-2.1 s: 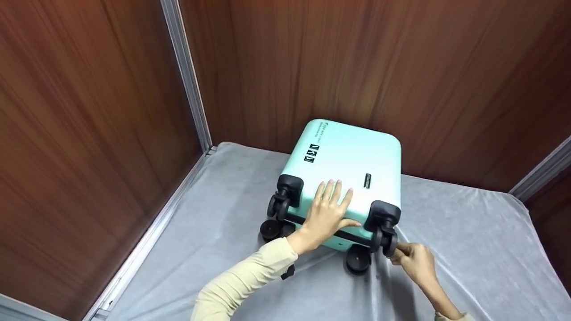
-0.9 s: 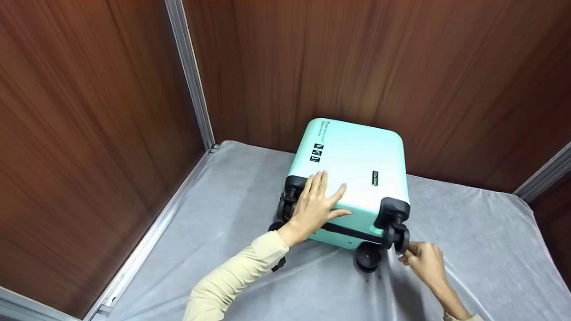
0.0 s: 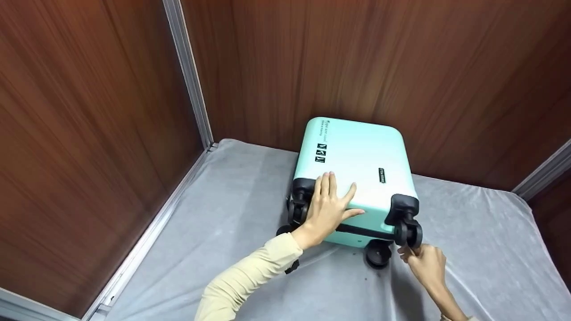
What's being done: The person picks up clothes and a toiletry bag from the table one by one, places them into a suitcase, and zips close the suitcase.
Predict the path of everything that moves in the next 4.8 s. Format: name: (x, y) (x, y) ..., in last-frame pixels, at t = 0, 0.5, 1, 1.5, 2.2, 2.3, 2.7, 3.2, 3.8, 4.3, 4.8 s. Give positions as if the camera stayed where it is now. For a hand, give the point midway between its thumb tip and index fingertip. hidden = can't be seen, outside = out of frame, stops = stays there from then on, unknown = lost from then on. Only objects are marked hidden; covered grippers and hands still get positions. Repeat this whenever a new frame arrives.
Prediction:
left hand: (364, 195) (364, 194) (364, 195) (368, 197) (370, 197) (370, 197) (371, 197) (371, 196) (371, 198) (368, 223) (370, 236)
right hand: (407, 248) (400, 252) (397, 247) (398, 247) (390, 244) stops

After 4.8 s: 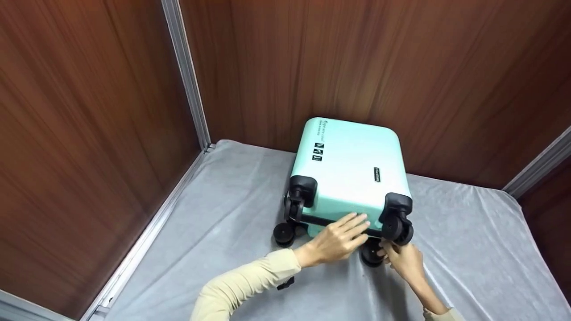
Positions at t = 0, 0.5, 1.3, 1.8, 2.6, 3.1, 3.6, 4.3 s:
left hand: (368, 233) (374, 248) (382, 245) stops
right hand: (386, 239) (387, 240) (392, 242) (420, 217) (396, 205) stops

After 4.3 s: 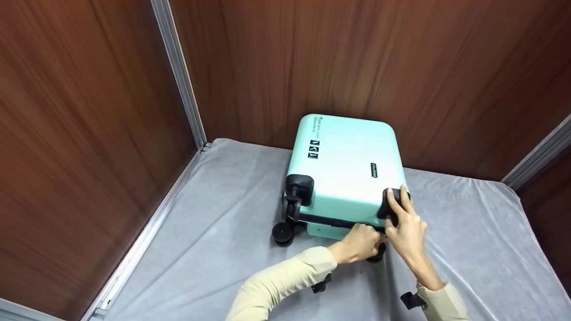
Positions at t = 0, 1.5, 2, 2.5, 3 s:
left hand: (381, 239) (359, 234) (355, 232) (342, 230) (326, 228)

